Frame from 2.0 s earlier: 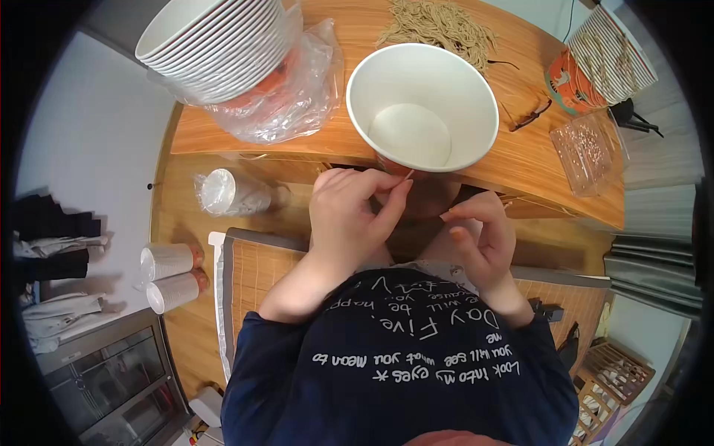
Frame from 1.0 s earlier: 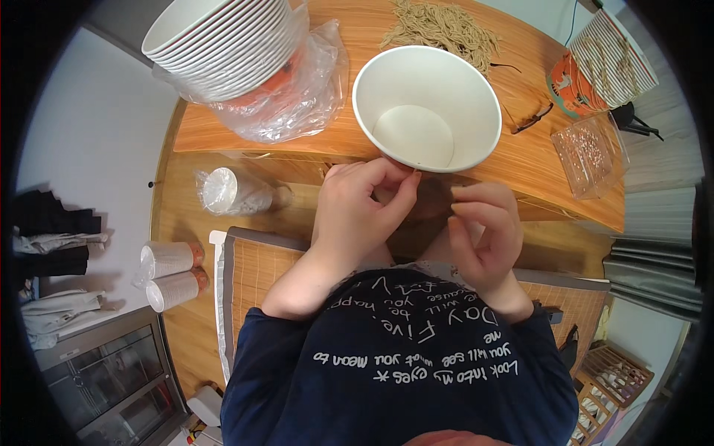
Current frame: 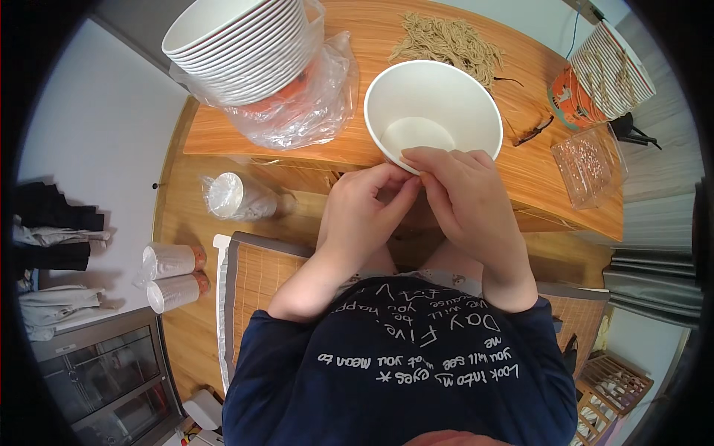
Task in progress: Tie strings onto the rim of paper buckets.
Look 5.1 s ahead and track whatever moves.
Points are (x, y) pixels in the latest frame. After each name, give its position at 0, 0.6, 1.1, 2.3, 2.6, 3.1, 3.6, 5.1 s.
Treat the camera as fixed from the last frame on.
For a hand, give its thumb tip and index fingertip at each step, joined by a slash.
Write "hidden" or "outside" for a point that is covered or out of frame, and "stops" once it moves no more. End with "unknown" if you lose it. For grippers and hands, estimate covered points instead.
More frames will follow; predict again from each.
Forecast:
orange paper bucket with white interior: (433, 120) (433, 122) (444, 136) (441, 132) (441, 131) (442, 132) stops
piece of tan twine: hidden (422, 183) (446, 204) (447, 215) (444, 214) (444, 211) (445, 211) (437, 200)
left hand: (413, 183)/(409, 177) (413, 191)/(406, 182) (433, 211)/(447, 204) (437, 219)/(440, 207) (435, 218)/(436, 208) (433, 218)/(433, 208) (442, 233)/(445, 215) (425, 211)/(424, 204)
right hand: (432, 182)/(417, 159) (443, 181)/(440, 158) (435, 232)/(450, 236) (439, 251)/(444, 246) (433, 253)/(441, 249) (446, 234)/(469, 236) (448, 230)/(465, 233) (447, 218)/(482, 223)

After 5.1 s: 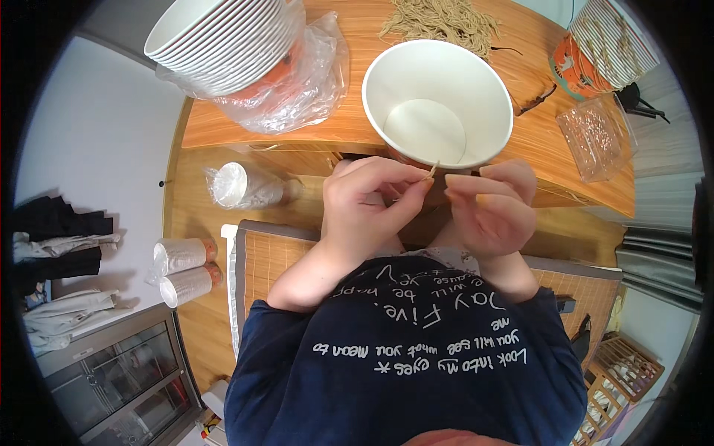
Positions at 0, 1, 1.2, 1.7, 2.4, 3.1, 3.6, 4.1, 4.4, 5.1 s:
piece of tan twine: (433, 172) (430, 177) (431, 176) (433, 172) (437, 173) (435, 177) (438, 175) (437, 175) (441, 172) (442, 184)
left hand: (421, 184)/(418, 177) (415, 188)/(418, 177) (415, 189)/(421, 177) (417, 192)/(419, 183) (422, 189)/(422, 180) (424, 194)/(420, 189) (424, 195)/(424, 190) (426, 192)/(424, 185) (429, 195)/(429, 189) (430, 196)/(432, 189)
right hand: (444, 190)/(479, 193) (432, 184)/(459, 204) (433, 184)/(465, 208) (434, 189)/(439, 185) (444, 181)/(472, 193) (438, 189)/(441, 186) (448, 189)/(477, 185) (449, 188)/(478, 189) (453, 186)/(480, 186) (458, 186)/(489, 182)

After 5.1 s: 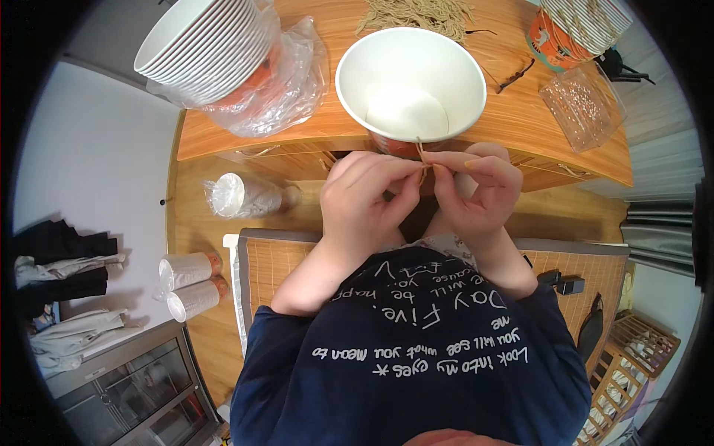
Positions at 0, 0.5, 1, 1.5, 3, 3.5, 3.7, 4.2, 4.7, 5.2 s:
left hand: (414, 177)/(414, 168) (416, 173)/(415, 165) (411, 173)/(411, 164) (409, 170)/(415, 160) (412, 172)/(416, 165) (417, 177)/(423, 169) (409, 169)/(419, 164) (412, 151)/(425, 152) (416, 151)/(430, 153) (402, 161)/(411, 163)
right hand: (441, 164)/(469, 154) (431, 174)/(450, 153) (434, 170)/(464, 153) (427, 167)/(441, 152) (428, 185)/(443, 165) (426, 190)/(443, 168) (425, 193)/(444, 170) (427, 183)/(447, 174) (431, 171)/(442, 157) (464, 166)/(493, 162)

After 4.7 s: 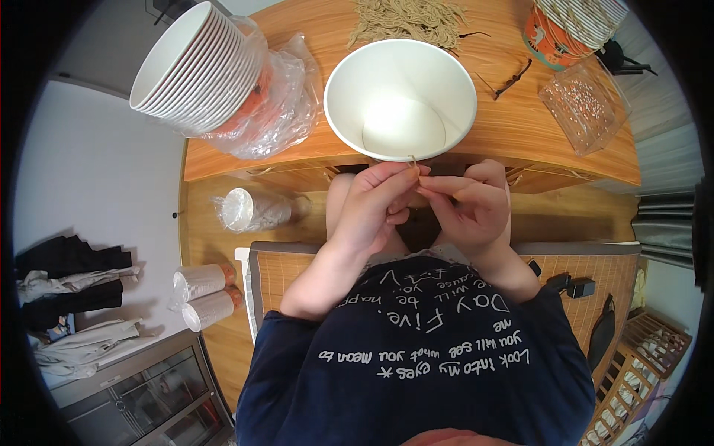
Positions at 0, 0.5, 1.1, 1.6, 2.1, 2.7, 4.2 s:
orange paper bucket with white interior: (400, 100) (402, 106) (443, 284) (426, 242) (426, 233) (406, 224) (382, 256)
piece of tan twine: (416, 171) (405, 188) (359, 302) (396, 337) (375, 309) (353, 281) hidden
left hand: (408, 170)/(423, 170) (395, 180)/(405, 182) (357, 309)/(351, 301) (414, 326)/(404, 322) (394, 328)/(399, 336) (408, 315)/(417, 323) (393, 270)/(391, 268)
right hand: (424, 189)/(433, 177) (458, 182)/(486, 178) (519, 177)/(522, 172) (518, 215)/(542, 189) (510, 198)/(550, 176) (478, 173)/(513, 153) (411, 262)/(401, 243)

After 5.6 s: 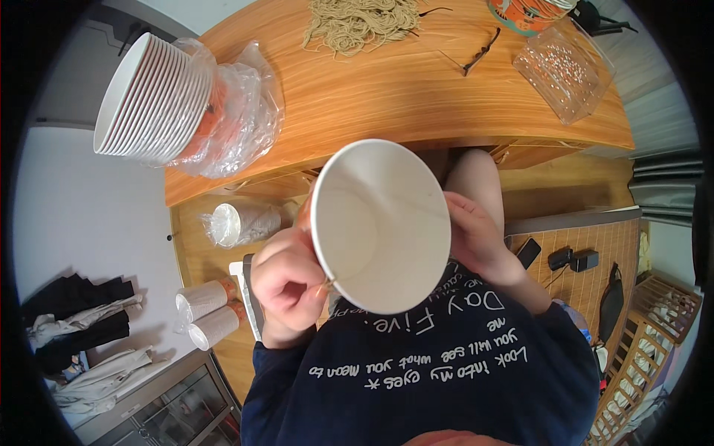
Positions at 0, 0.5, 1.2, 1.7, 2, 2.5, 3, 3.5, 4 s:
orange paper bucket with white interior: (378, 226) (384, 250) (409, 231) (398, 249) (386, 222) (391, 138) (385, 146) (409, 163) (388, 165)
piece of tan twine: (327, 284) (336, 319) (357, 287) (341, 286) (312, 252) (346, 230) (360, 226) (374, 231) (401, 249)
left hand: (331, 282)/(320, 279) (344, 323)/(332, 315) (353, 287)/(347, 284) (333, 286)/(332, 282) (300, 257)/(304, 253) (320, 246)/(348, 232) (348, 234)/(358, 234) (360, 245)/(369, 240) (396, 236)/(297, 184)
right hand: (445, 198)/(417, 196) (444, 207)/(428, 211) (459, 191)/(456, 189) (606, 84)/(607, 79) (538, 150)/(535, 147) (391, 268)/(379, 214) (419, 273)/(424, 254) (413, 230)/(408, 222) (423, 241)/(423, 239)

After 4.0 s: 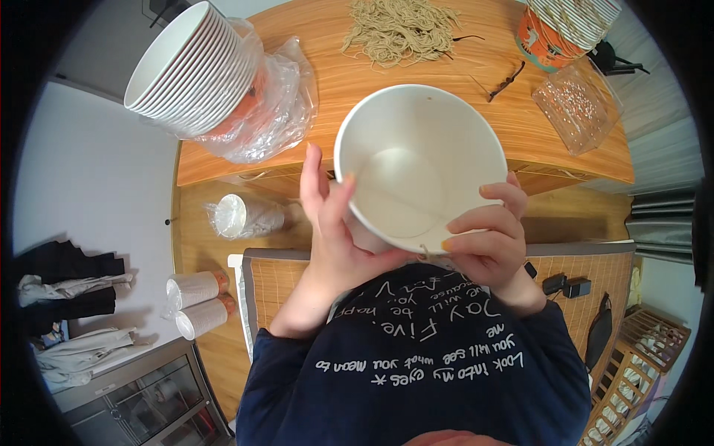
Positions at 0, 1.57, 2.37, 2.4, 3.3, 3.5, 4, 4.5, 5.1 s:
orange paper bucket with white interior: (421, 169) (404, 261) (447, 132) (445, 132) (438, 120) stops
piece of tan twine: (424, 248) (412, 240) (464, 140) (462, 140) hidden hidden (457, 79) (457, 79) hidden
left hand: (415, 239)/(345, 171) (332, 236)/(366, 171) (397, 225)/(402, 223) (408, 236)/(413, 233) (326, 234)/(330, 235) (334, 240)/(343, 238) (362, 199)/(370, 202) (331, 215)/(336, 216) (325, 214)/(325, 208)
right hand: (443, 243)/(446, 239) (521, 232)/(507, 258) (484, 253)/(474, 247) (481, 250)/(471, 244) (506, 228)/(512, 221) (485, 283)/(485, 279) (472, 309)/(472, 307) (468, 309)/(466, 307) (496, 213)/(495, 214)

